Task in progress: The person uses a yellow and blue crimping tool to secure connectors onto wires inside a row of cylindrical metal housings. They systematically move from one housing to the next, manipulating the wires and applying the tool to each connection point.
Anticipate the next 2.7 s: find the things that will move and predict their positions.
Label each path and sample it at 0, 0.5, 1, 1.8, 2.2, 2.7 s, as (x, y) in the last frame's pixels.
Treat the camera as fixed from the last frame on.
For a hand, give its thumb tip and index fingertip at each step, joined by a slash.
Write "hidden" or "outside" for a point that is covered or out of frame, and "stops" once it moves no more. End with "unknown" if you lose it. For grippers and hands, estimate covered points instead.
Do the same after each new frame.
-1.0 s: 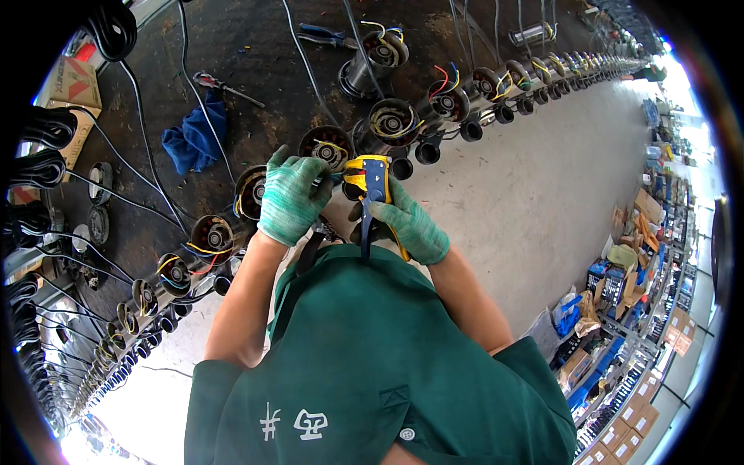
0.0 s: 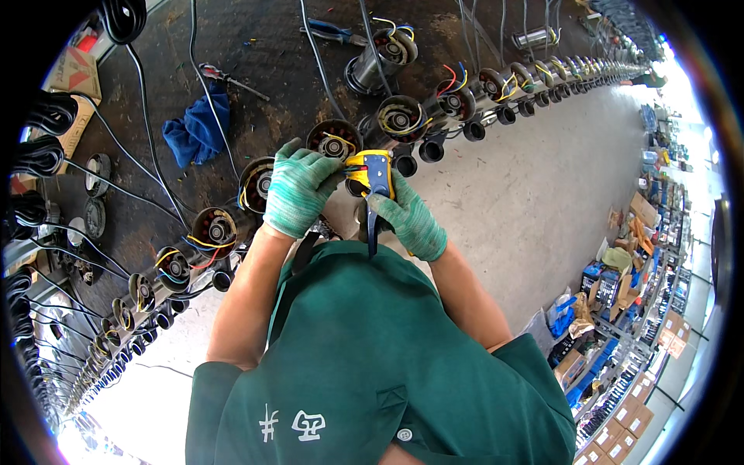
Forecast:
yellow and blue crimping tool: (377, 181) (378, 181) (413, 175) (378, 170) stops
left hand: (341, 179)/(339, 165) (343, 182)/(340, 166) (337, 173)/(338, 161) (335, 170)/(336, 149) stops
right hand: (371, 199)/(369, 165) (374, 196)/(369, 168) (403, 194)/(395, 165) (372, 191)/(367, 162) (368, 187)/(363, 164) (372, 184)/(365, 167)

